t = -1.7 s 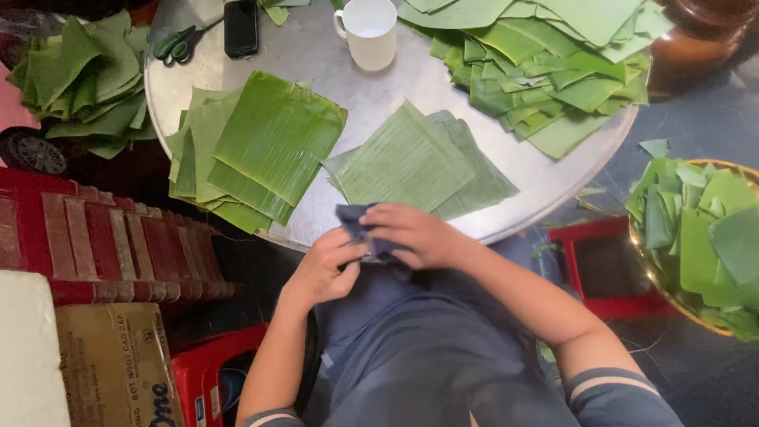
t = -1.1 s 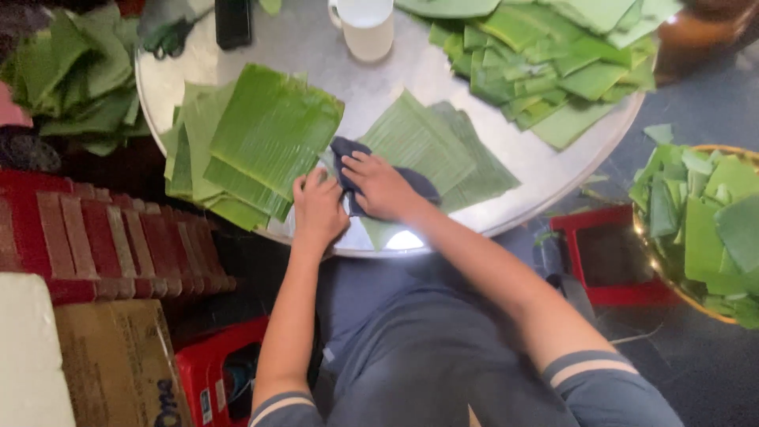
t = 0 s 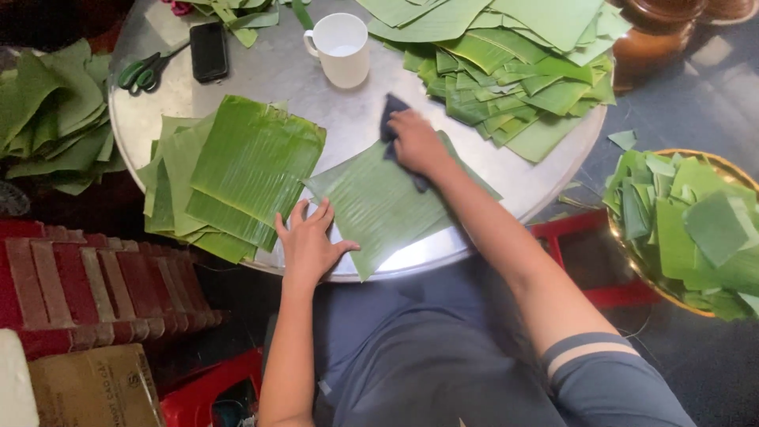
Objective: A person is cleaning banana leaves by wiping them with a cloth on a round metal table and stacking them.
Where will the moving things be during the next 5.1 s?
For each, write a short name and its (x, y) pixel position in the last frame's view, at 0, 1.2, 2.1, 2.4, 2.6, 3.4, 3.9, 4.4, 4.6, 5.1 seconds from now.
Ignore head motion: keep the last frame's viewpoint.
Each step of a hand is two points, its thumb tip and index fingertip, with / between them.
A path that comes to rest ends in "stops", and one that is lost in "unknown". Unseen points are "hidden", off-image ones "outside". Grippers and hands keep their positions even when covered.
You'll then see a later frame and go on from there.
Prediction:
dark blue cloth: (401, 136) (432, 151) (435, 102) (606, 74) (424, 162) (363, 194) (386, 174) (381, 226) (468, 193) (488, 196)
bright green banana leaf piece: (382, 204) (380, 200) (405, 196) (432, 202) (395, 226) (395, 199) (390, 200) (391, 194) (388, 198) (398, 198)
left hand: (360, 246)/(332, 209) (356, 245)/(332, 209) (338, 259)/(350, 250) (314, 208)/(318, 210) (324, 206)/(321, 205) (321, 229)/(320, 217) (320, 228)/(320, 221) (326, 228)/(320, 224) (329, 224)/(320, 219) (332, 220)/(322, 214)
right hand: (398, 140)/(387, 123) (421, 176)/(421, 154) (433, 102)/(435, 93) (611, 100)/(592, 82) (426, 179)/(451, 140) (360, 210)/(346, 204) (371, 186)/(354, 168) (374, 246)/(361, 216) (454, 209)/(452, 176) (488, 207)/(490, 185)

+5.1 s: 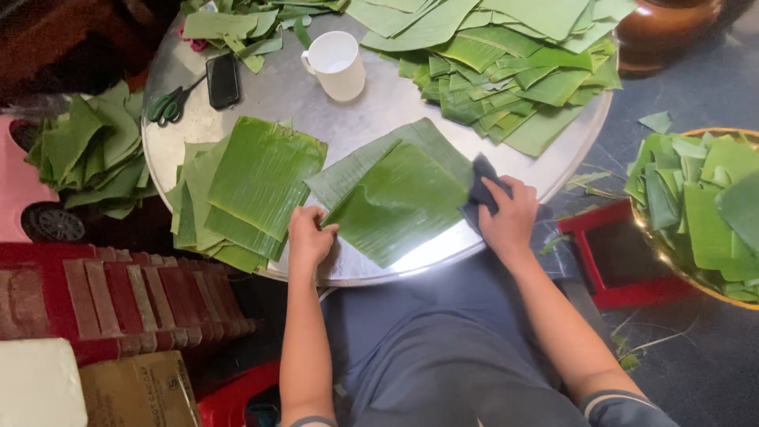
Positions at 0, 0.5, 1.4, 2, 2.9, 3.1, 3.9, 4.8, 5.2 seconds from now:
dark blue cloth: (484, 193) (489, 190) (487, 207) (351, 200) (421, 271) (367, 214) (394, 137) (360, 208) (425, 147)
bright green banana leaf piece: (397, 202) (252, 186) stops
dark green ribbed banana leaf piece: (403, 136) (403, 136) (402, 209) (407, 206) (395, 202) stops
left hand: (336, 227)/(326, 222) (201, 230)/(165, 226) (337, 205)/(335, 196) (329, 238)/(332, 230) (361, 238)/(332, 217) (362, 232)/(344, 220) (363, 236)/(339, 216) (342, 232)/(338, 233) (364, 237)/(340, 216)
right hand: (486, 205)/(485, 182) (488, 200)/(488, 185) (494, 207)/(490, 188) (339, 217)/(323, 204) (434, 270)/(411, 251) (363, 197)/(352, 176) (386, 128)/(387, 121) (343, 228)/(333, 215) (405, 152)/(402, 139)

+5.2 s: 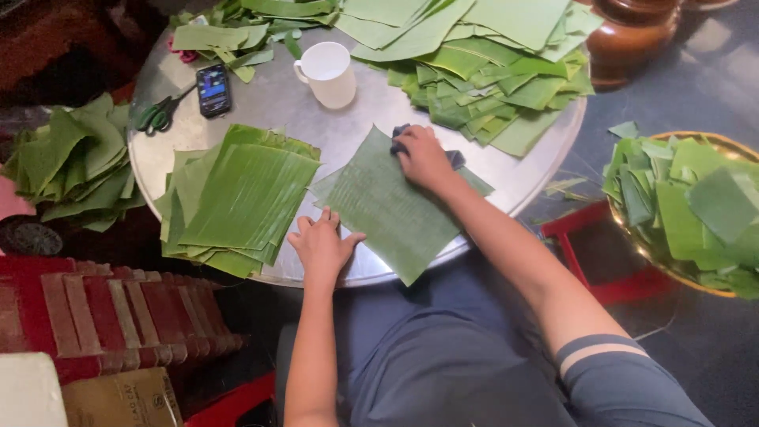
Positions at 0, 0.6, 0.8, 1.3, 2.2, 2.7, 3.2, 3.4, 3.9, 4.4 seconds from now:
dark blue cloth: (417, 149) (428, 152) (376, 225) (390, 230) (463, 173) (467, 164) (482, 147) (406, 145) (350, 158) (364, 176)
dark green ribbed banana leaf piece: (394, 204) (394, 201) (395, 194) (395, 193) (394, 198) (374, 187) (388, 214) (383, 216) (388, 215) (390, 211)
left hand: (362, 237)/(336, 218) (362, 237)/(338, 216) (359, 232)/(338, 216) (365, 233)/(339, 215) (415, 265)/(412, 254) (294, 214)/(278, 206) (317, 226)/(313, 217) (324, 228)/(321, 223) (319, 235)/(319, 229) (320, 237)/(320, 232)
right hand: (399, 155)/(395, 142) (411, 165)/(403, 151) (371, 248)/(358, 230) (383, 248)/(375, 236) (450, 180)/(448, 166) (457, 179)/(453, 163) (475, 143)/(474, 136) (395, 157)/(395, 136) (357, 167)/(351, 161) (362, 195)/(352, 182)

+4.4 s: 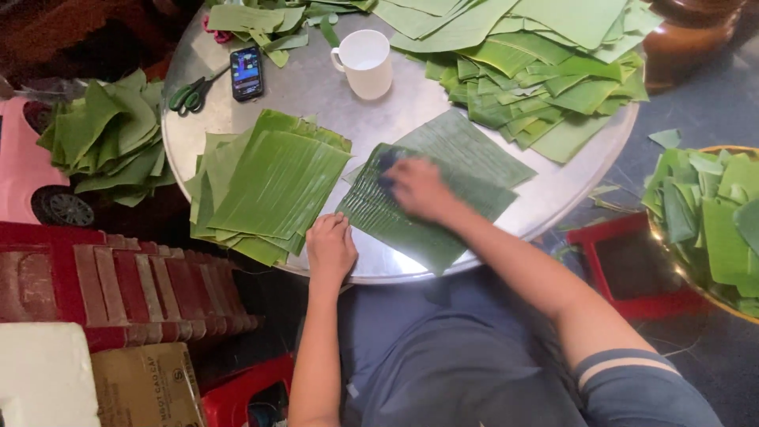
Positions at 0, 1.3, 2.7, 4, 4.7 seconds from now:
dark blue cloth: (398, 170) (470, 204) (521, 179) (357, 207) (380, 164)
dark green ribbed banana leaf piece: (421, 208) (413, 204) (278, 188) (271, 175) (271, 175)
dark green squarish banana leaf piece: (468, 148) (468, 148) (468, 148) (419, 177) (408, 200)
left hand: (348, 228)/(349, 223) (368, 227)/(352, 228) (223, 207)/(195, 201) (371, 245)/(364, 235) (359, 234)/(356, 227)
right hand: (394, 189)/(386, 175) (468, 220)/(462, 202) (524, 194)/(523, 174) (362, 228)/(346, 216) (387, 167)/(370, 152)

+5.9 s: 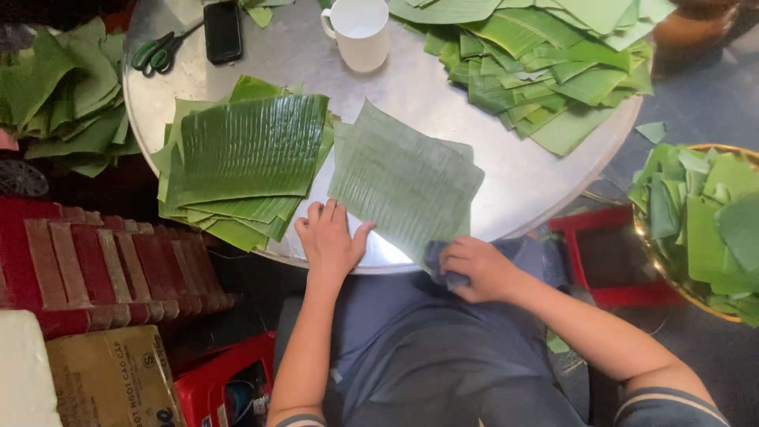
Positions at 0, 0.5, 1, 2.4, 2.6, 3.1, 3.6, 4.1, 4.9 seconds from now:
dark blue cloth: (446, 263) (412, 225) (429, 221) (402, 190) (399, 186) (430, 227) (380, 215) (409, 266) (393, 209)
dark green squarish banana leaf piece: (403, 184) (457, 245) (457, 245) (457, 245) (457, 245) (457, 245) (424, 214) (411, 197) (412, 183)
left hand: (369, 223)/(344, 210) (361, 236)/(358, 199) (364, 198)/(374, 202) (360, 245)/(355, 227) (353, 217)/(351, 215) (437, 245)/(449, 235) (360, 244)/(354, 223) (361, 228)/(345, 210) (379, 244)/(342, 183)
right hand: (444, 285)/(444, 274) (413, 197)/(409, 197) (423, 165)/(426, 160) (451, 213)/(448, 196) (450, 179)/(452, 179) (435, 236)/(430, 203) (364, 242)/(372, 209) (399, 286)/(391, 272) (392, 230)/(391, 213)

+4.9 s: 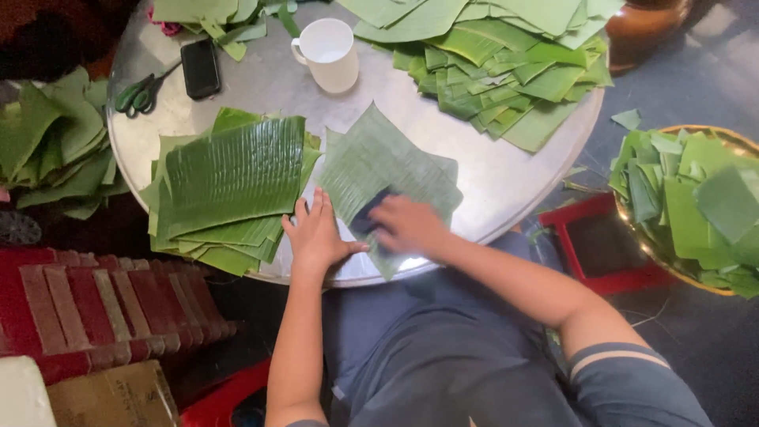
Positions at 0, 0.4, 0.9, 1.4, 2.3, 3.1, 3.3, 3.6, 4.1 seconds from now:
dark blue cloth: (377, 216) (389, 203) (445, 155) (377, 143) (406, 120) (589, 185) (528, 182) (326, 211) (378, 131)
dark green squarish banana leaf piece: (387, 187) (383, 186) (385, 184) (379, 191) (384, 192) (391, 183) (394, 199) (404, 191) (382, 196)
left hand: (366, 251)/(325, 196) (370, 249)/(331, 202) (369, 249)/(335, 204) (368, 252)/(334, 207) (375, 261)/(371, 248) (287, 179)/(285, 178) (300, 202)/(287, 193) (306, 231)/(310, 218) (301, 236)/(309, 216)
right hand: (378, 236)/(375, 220) (389, 210)/(385, 192) (445, 155)/(452, 140) (381, 147)/(376, 130) (403, 109)/(396, 93) (559, 164)/(558, 156) (530, 159)/(533, 161) (325, 205)/(309, 189) (381, 125)/(375, 111)

